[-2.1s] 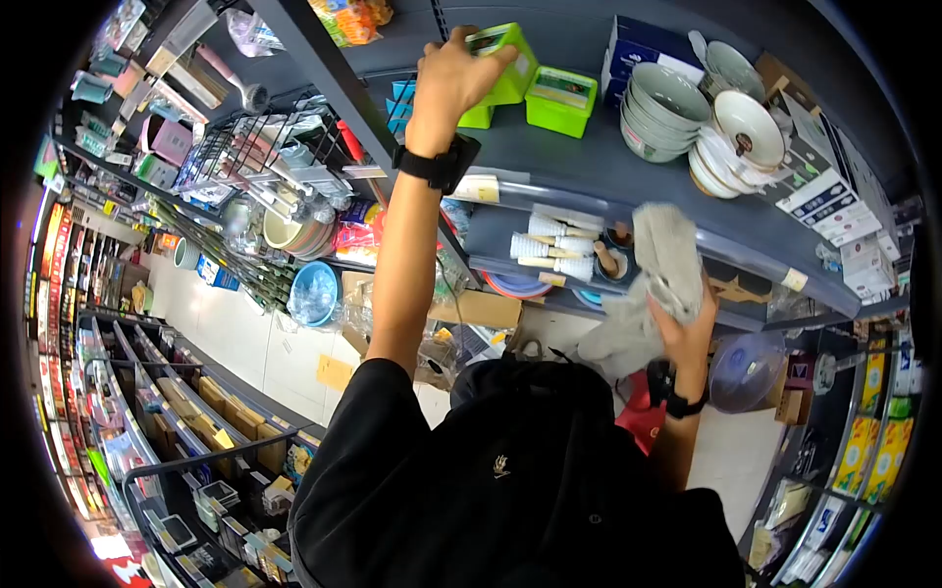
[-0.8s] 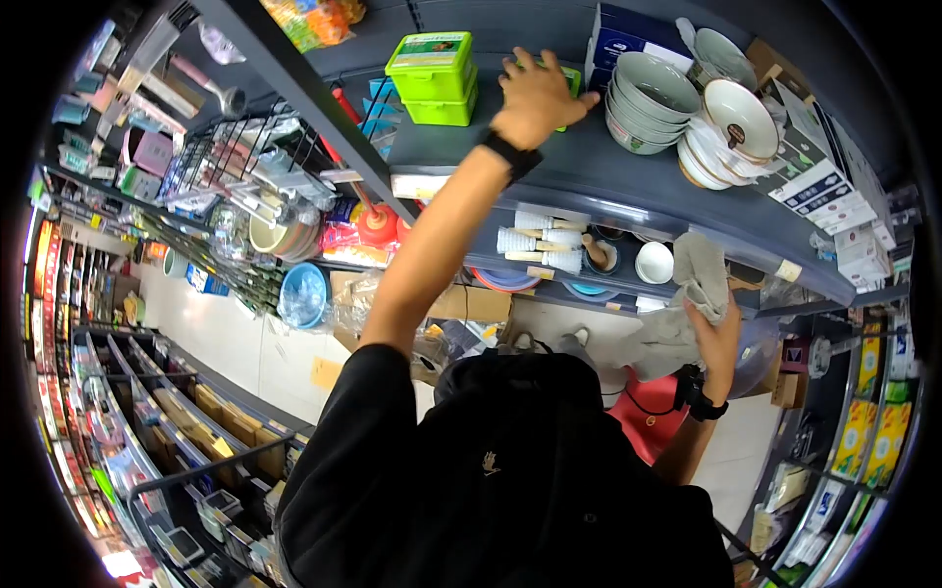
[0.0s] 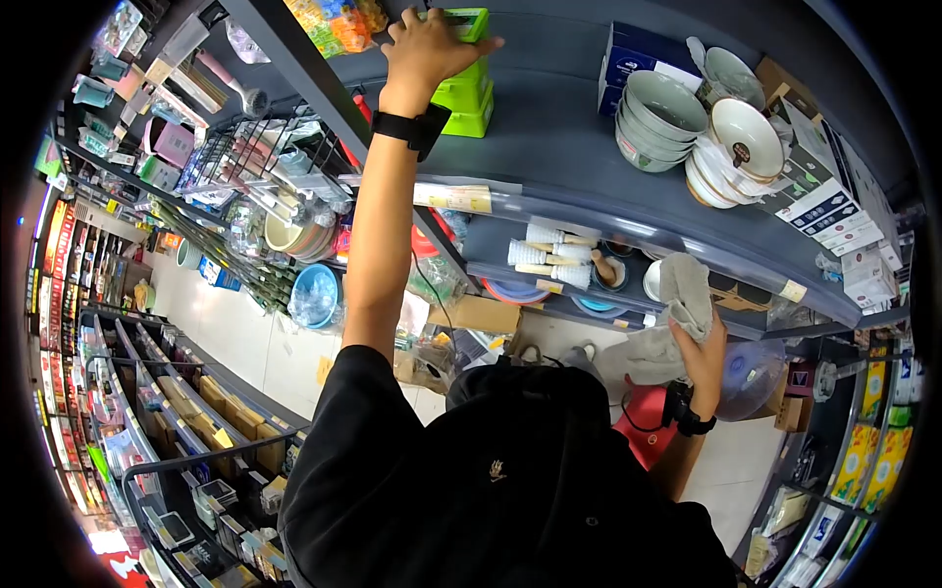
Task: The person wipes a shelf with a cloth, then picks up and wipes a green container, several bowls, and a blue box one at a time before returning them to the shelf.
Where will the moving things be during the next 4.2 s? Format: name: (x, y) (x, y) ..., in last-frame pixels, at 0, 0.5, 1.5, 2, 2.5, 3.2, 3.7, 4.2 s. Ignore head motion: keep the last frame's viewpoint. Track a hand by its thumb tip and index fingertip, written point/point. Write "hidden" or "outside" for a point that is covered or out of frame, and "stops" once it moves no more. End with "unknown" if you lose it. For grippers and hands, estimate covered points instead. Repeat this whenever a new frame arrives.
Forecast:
lime green lidded container: (459, 90) (459, 90) (446, 91) (448, 92) (454, 89) (522, 71) (577, 58) (570, 64)
lime green lidded container: (458, 43) (444, 41) (453, 45) (454, 46) (449, 44) (516, 29) (577, 19) (574, 26)
lime green lidded container: (465, 121) (465, 121) (444, 120) (448, 119) (457, 117) (532, 101) (576, 88) (567, 91)
gray cleaning cloth: (667, 320) (666, 316) (567, 177) (572, 179) (553, 194) (675, 320) (755, 342) (746, 319)
left hand: (491, 45)/(428, 10) (481, 63)/(387, 38) (481, 126)/(407, 107) (478, 126)/(407, 107) (490, 128)/(421, 103) (545, 96)/(507, 67) (611, 99)/(590, 78) (740, 308)/(726, 283)
right hand: (675, 319)/(691, 289) (672, 315)/(687, 282) (537, 89)/(552, 71) (542, 90)/(562, 88) (545, 149)/(558, 141) (685, 294)/(686, 287) (761, 340)/(763, 333) (788, 321)/(768, 293)

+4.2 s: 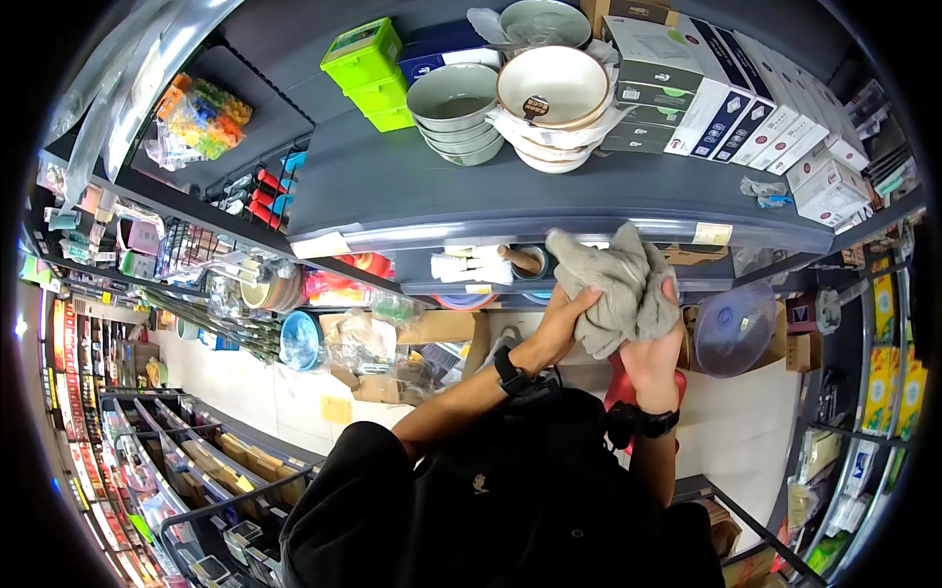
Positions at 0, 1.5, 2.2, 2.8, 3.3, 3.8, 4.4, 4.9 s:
gray cleaning cloth: (618, 288) (657, 316) (611, 342) (604, 285) (490, 264) (495, 253) (412, 278) (478, 230)
pale green ceramic bowl: (453, 97) (459, 93) (450, 89) (411, 219) (427, 273) (437, 286) (431, 284) (420, 297)
left hand: (595, 280)/(595, 252) (478, 129)/(407, 66) (466, 116)/(394, 68) (329, 270)/(395, 169) (421, 343)/(390, 210) (424, 316)/(426, 234) (390, 280)/(440, 244) (420, 339)/(390, 244)
right hand: (678, 278)/(647, 250) (669, 326)/(668, 300) (616, 358)/(637, 327) (635, 301)/(625, 269) (471, 285)/(504, 238) (469, 283)/(499, 230) (435, 280)/(380, 267) (452, 266)/(469, 212)

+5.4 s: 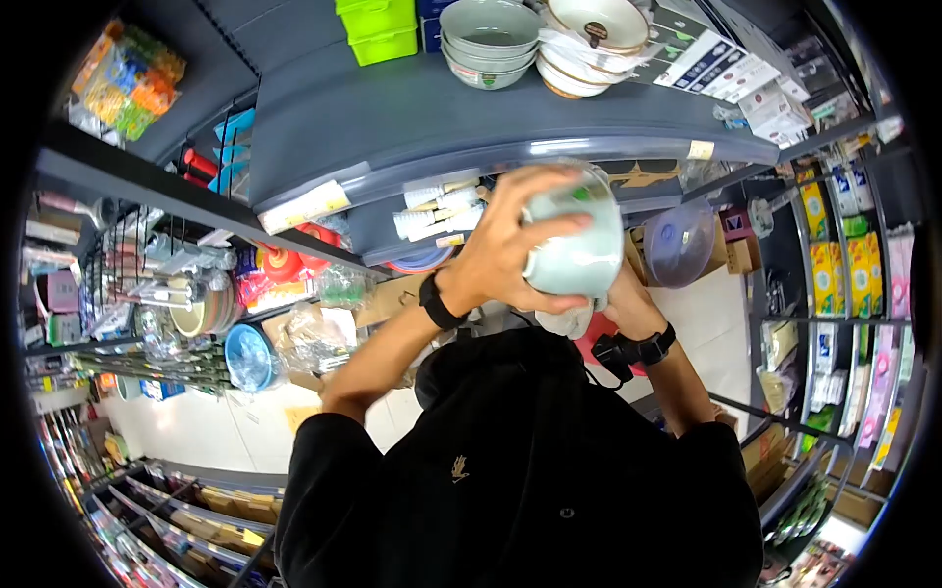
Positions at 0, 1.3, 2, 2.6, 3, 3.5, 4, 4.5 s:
gray cleaning cloth: (567, 318) (519, 233) (556, 244) (525, 255) (678, 199) (576, 237) (613, 334) (650, 234)
pale green ceramic bowl: (574, 235) (450, 225) (463, 241) (473, 252) (480, 250) (488, 247) (553, 276) (499, 204)
left hand: (581, 296)/(588, 216) (454, 247)/(449, 152) (493, 319)/(454, 192) (446, 201)/(504, 204) (429, 227)/(480, 219) (472, 257)/(489, 171) (557, 331)/(564, 237) (453, 194)/(467, 153)
right hand: (575, 236)/(563, 207) (500, 262)/(501, 179) (526, 207)/(494, 197) (544, 254)/(510, 247) (667, 215)/(685, 179) (576, 245)/(597, 184) (564, 271)/(558, 237) (656, 240)/(654, 211)

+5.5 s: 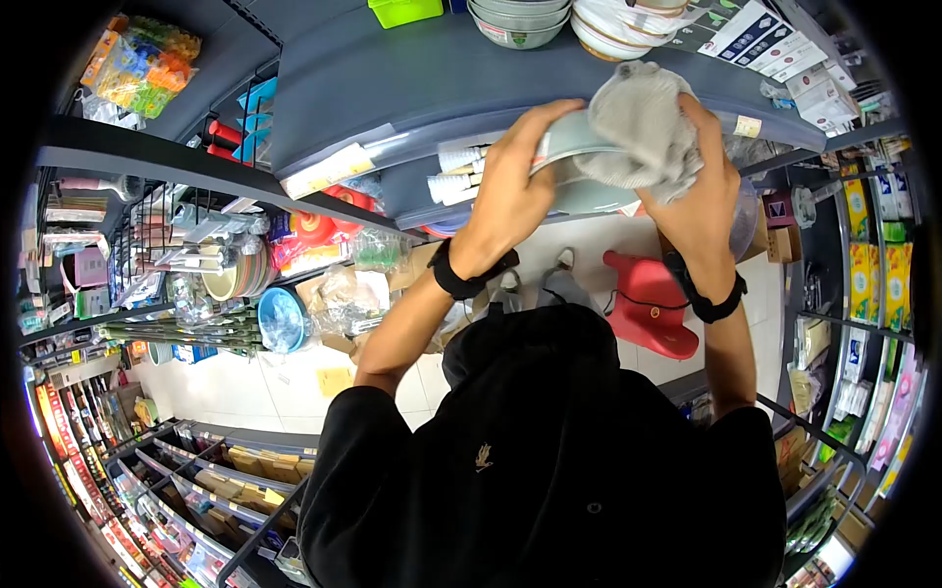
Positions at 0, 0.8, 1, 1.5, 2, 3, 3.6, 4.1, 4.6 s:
gray cleaning cloth: (645, 129) (592, 175) (682, 178) (692, 206) (714, 197) (698, 172) (666, 138) (669, 123) (543, 141)
pale green ceramic bowl: (586, 162) (506, 146) (419, 105) (365, 60) (380, 59) stops
pale green ceramic bowl: (520, 4) (520, 4) (520, 4) (520, 4) (520, 4) outside (519, 94) (555, 142) (508, 127)
left hand: (543, 158)/(574, 101) (469, 169)/(514, 93) (367, 84)/(371, 50) (369, 37)/(361, 39) outside outside (457, 50)/(456, 13) (506, 163)/(479, 80) (517, 186)/(505, 104)
right hand: (635, 152)/(663, 96) (602, 199)/(637, 123) (685, 191)/(745, 156) (694, 212)/(728, 186) (715, 198)/(740, 177) (701, 173)/(718, 148) (687, 175)/(670, 135) (608, 145)/(657, 108) (555, 152)/(534, 84)

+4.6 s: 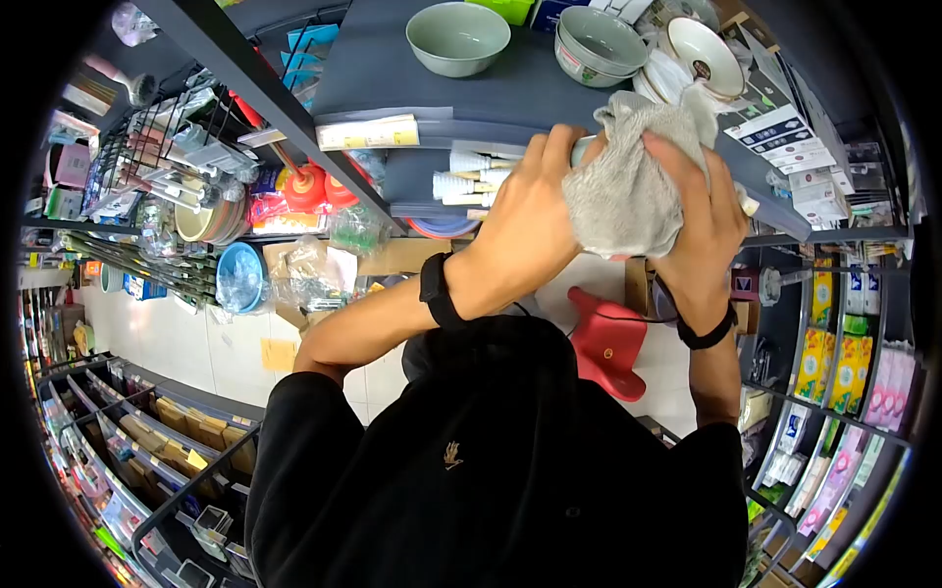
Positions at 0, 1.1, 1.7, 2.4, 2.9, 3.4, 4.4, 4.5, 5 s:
gray cleaning cloth: (633, 176) (688, 188) (672, 217) (620, 288) (711, 280) (596, 218) (671, 238) (659, 222) (644, 225)
pale green ceramic bowl: (584, 151) (617, 181) (592, 248) (557, 194) (548, 263) (554, 324) (355, 81) (344, 60) (356, 13)
left hand: (581, 204)/(604, 134) (585, 211)/(591, 146) (520, 267)/(542, 200) (501, 227)/(512, 158) (528, 236)/(555, 209) (534, 273)/(543, 271) (345, 57)/(348, 57) (338, 53)/(337, 55) (335, 20)/(344, 17)
right hand: (632, 187)/(650, 133) (636, 195)/(677, 164) (615, 237)/(659, 206) (608, 309)/(594, 307) (698, 275)/(730, 233) (593, 235)/(608, 176) (682, 224)/(684, 209) (670, 210)/(671, 194) (655, 210)/(655, 193)

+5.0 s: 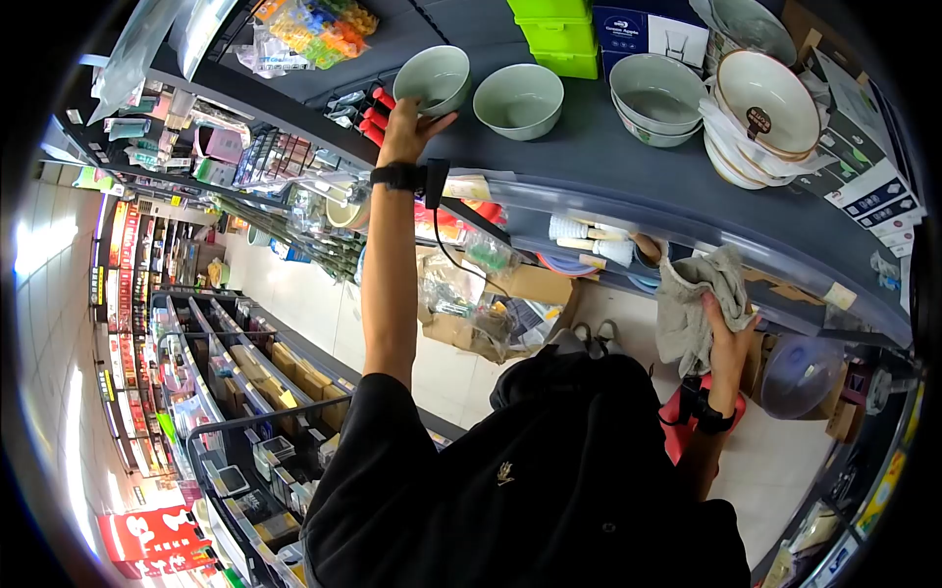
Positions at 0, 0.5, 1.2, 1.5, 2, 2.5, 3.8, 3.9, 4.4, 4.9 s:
gray cleaning cloth: (696, 306) (705, 318) (710, 324) (709, 329) (722, 268) (651, 134) (731, 291) (720, 298) (706, 329) (704, 337)
pale green ceramic bowl: (518, 101) (518, 101) (518, 101) (518, 101) (526, 107) (538, 198) (471, 78) (455, 50) (467, 49) (470, 51)
pale green ceramic bowl: (433, 81) (461, 70) (471, 62) (472, 65) (465, 82) stops
left hand: (412, 91)/(427, 83) (440, 67)/(451, 79) (499, 77)/(470, 62) (483, 81)/(454, 73) (489, 104)/(490, 83) (501, 146)/(511, 124) (430, 75)/(438, 65) (417, 51)/(423, 45) (432, 39)/(432, 48) (439, 43)/(436, 49)
right hand: (708, 291)/(720, 270) (715, 308)/(725, 282) (720, 312)/(731, 290) (717, 319)/(728, 297) (731, 249)/(743, 221) (668, 141)/(673, 74) (746, 279)/(785, 265) (735, 283)/(773, 270) (722, 313)/(756, 304) (722, 325)/(746, 313)

